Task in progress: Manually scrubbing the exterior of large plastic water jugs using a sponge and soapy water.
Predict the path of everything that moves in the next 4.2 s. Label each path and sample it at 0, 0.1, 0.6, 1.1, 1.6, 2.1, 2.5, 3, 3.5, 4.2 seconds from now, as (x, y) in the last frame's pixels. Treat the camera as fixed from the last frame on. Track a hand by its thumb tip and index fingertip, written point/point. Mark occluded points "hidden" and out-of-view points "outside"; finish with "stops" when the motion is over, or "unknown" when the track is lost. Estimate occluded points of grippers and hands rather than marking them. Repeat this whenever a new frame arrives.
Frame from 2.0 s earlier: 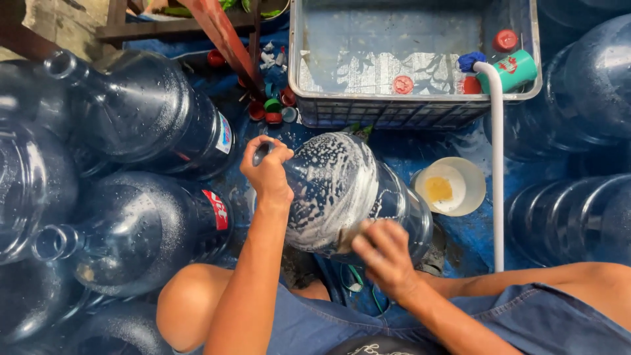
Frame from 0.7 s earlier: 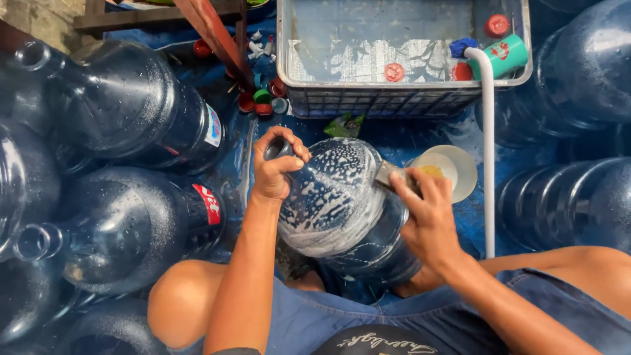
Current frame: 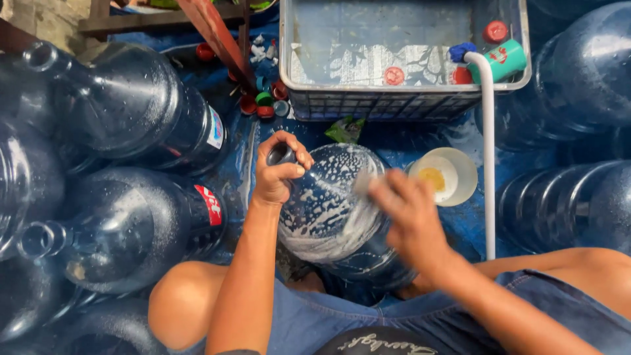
soapy blue plastic water jug: (343, 209) (344, 212) (345, 202) (346, 201) (339, 202) (344, 207) (339, 200) (341, 198) (338, 194) (337, 191)
small dark scrubbing sponge: (364, 183) (379, 165) (368, 234) (340, 253) (349, 220) (379, 163) (379, 180) (364, 228) (374, 209) (343, 223)
left hand: (298, 172)/(293, 149) (305, 175)/(294, 153) (288, 164)/(282, 141) (291, 162)/(284, 138) (301, 187)/(292, 162) (307, 187)/(300, 160) (301, 149)/(288, 135) (297, 153)/(280, 139) (291, 152)/(272, 138) (273, 141)/(260, 131)
right hand: (398, 218)/(370, 184) (404, 198)/(378, 166) (372, 250)/(370, 238) (355, 268)/(339, 257) (383, 253)/(356, 217) (405, 195)/(377, 161) (394, 211)/(384, 184) (387, 258)/(359, 226) (387, 230)/(374, 209) (353, 244)/(346, 226)

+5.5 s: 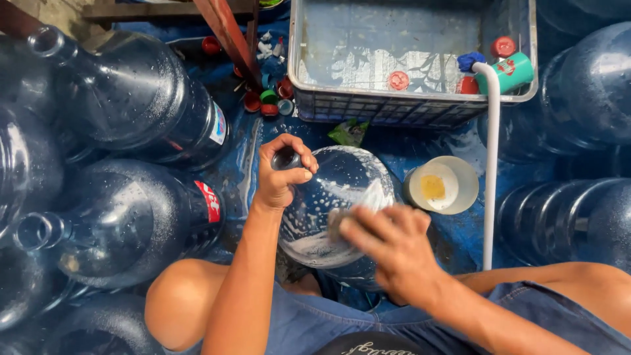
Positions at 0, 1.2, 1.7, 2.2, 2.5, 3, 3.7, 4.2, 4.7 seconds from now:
soapy blue plastic water jug: (339, 209) (343, 214) (345, 221) (347, 213) (344, 185) (334, 178) (325, 177) (319, 180) (332, 193)
small dark scrubbing sponge: (338, 224) (340, 235) (363, 167) (442, 179) (434, 190) (379, 200) (373, 156) (356, 175) (361, 176)
left hand: (307, 177)/(299, 155) (313, 185)/(307, 161) (334, 191)/(322, 171) (321, 215)/(318, 189) (308, 158)/(291, 127) (287, 143)/(273, 133) (274, 144)/(262, 134) (283, 148)/(264, 141) (306, 173)/(292, 155)
right hand: (378, 259)/(345, 223) (384, 267)/(348, 230) (391, 198)/(363, 162) (444, 190)/(446, 180) (438, 199)/(436, 194) (382, 229)/(384, 201) (382, 181)/(377, 156) (374, 199)/(361, 174) (392, 203)/(362, 171)

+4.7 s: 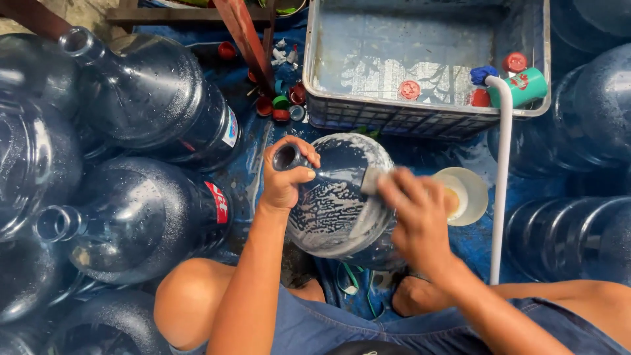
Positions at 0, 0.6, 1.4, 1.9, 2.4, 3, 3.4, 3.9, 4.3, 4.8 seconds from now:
soapy blue plastic water jug: (342, 197) (352, 194) (361, 209) (364, 205) (354, 209) (350, 202) (347, 211) (335, 226) (332, 228) (338, 222)
small dark scrubbing sponge: (373, 181) (358, 175) (370, 139) (362, 239) (404, 202) (430, 195) (445, 162) (372, 194) (380, 188) (383, 211)
left hand: (317, 176)/(304, 158) (343, 175)/(333, 160) (355, 192)/(349, 175) (341, 186)/(335, 173) (330, 187)/(323, 170) (310, 163)/(282, 154) (295, 163)/(273, 165) (282, 214)/(258, 207) (287, 218)/(264, 213) (276, 217)/(262, 208)
right hand: (402, 210)/(373, 177) (381, 215)/(355, 177) (396, 156)/(370, 131) (384, 278)/(365, 239) (429, 226)/(407, 201) (431, 202)/(433, 200) (450, 177)/(449, 160) (372, 221)/(374, 190) (386, 203)/(384, 180) (380, 239)/(383, 206)

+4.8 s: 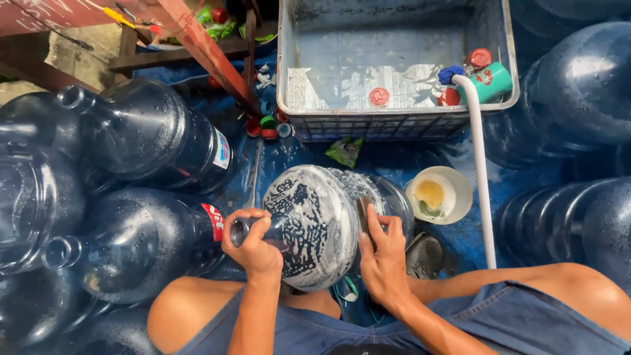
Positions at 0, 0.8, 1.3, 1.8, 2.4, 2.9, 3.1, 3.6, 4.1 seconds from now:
soapy blue plastic water jug: (321, 226) (317, 225) (317, 216) (315, 212) (323, 227) (319, 225) (318, 225) (317, 229) (314, 228)
small dark scrubbing sponge: (365, 212) (360, 205) (378, 214) (356, 202) (430, 186) (410, 184) (364, 216) (357, 196) (367, 194)
left hand: (263, 225)/(248, 218) (261, 220)/(245, 218) (254, 208)/(240, 209) (256, 198)/(238, 205) (263, 192)/(239, 201) (270, 225)/(248, 216) (261, 229)/(248, 216) (269, 232)/(251, 226) (269, 230)/(251, 224)
right hand: (364, 238)/(364, 207) (359, 232)/(358, 200) (373, 237)/(382, 208) (361, 223)/(359, 193) (432, 195)/(430, 183) (414, 198)/(416, 179) (364, 243)/(366, 210) (360, 219)/(359, 189) (370, 215)/(369, 189)

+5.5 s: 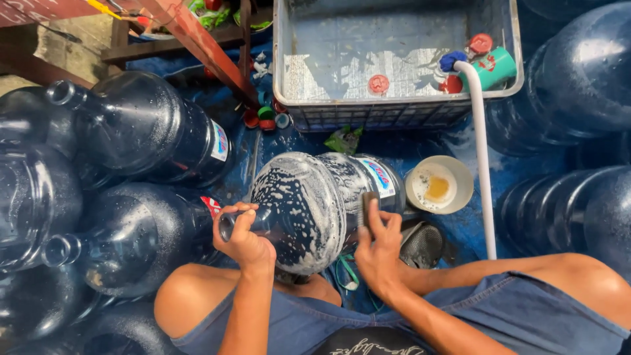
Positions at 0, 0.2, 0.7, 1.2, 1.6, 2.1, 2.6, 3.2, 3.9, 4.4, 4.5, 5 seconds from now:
soapy blue plastic water jug: (312, 209) (311, 207) (311, 208) (314, 215) (307, 201) (328, 215) (315, 197) (322, 192) (312, 203) stops
small dark scrubbing sponge: (368, 208) (371, 200) (340, 173) (320, 153) (347, 207) (347, 153) (361, 218) (379, 214) (369, 186) (367, 189) (370, 178) (356, 168)
left hand: (255, 212)/(237, 213) (256, 210)/(237, 211) (254, 210)/(236, 211) (269, 219)/(249, 218) (237, 208)/(226, 206) (294, 212)/(279, 213) (252, 191)/(237, 194) (294, 206)/(268, 186) (274, 214)/(242, 202) (277, 213)/(246, 200) (278, 213)/(248, 200) (275, 219)/(247, 202)
right hand: (360, 229)/(370, 199) (367, 220)/(374, 193) (342, 195)/(341, 164) (332, 161)/(326, 148) (340, 234)/(346, 201) (360, 162)/(349, 151) (355, 235)/(365, 211) (370, 228)/(388, 205) (366, 205)/(372, 178) (366, 209)/(369, 181) (371, 197)/(373, 171) (364, 187)/(356, 159)

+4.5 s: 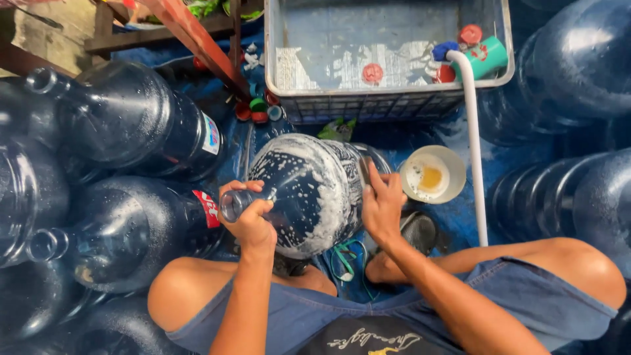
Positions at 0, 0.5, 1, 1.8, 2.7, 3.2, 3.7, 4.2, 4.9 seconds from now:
soapy blue plastic water jug: (310, 193) (308, 198) (316, 212) (311, 197) (317, 196) (316, 196) (314, 198) (307, 199) (314, 195)
small dark scrubbing sponge: (366, 171) (351, 160) (425, 157) (369, 175) (371, 201) (358, 174) (347, 199) (356, 179) (345, 213)
left hand: (275, 205)/(244, 193) (271, 212)/(242, 195) (262, 204)/(236, 197) (260, 184)/(240, 185) (261, 191)/(239, 189) (272, 191)/(251, 189) (258, 194)/(237, 192) (258, 191)/(236, 185) (243, 188)/(230, 184)
right hand: (367, 189)/(368, 163) (360, 179)/(351, 152) (427, 177)/(431, 155) (379, 192)/(377, 167) (366, 219)/(376, 193) (356, 190)/(360, 166) (348, 214)/(345, 190) (364, 192)/(354, 174) (348, 238)/(347, 207)

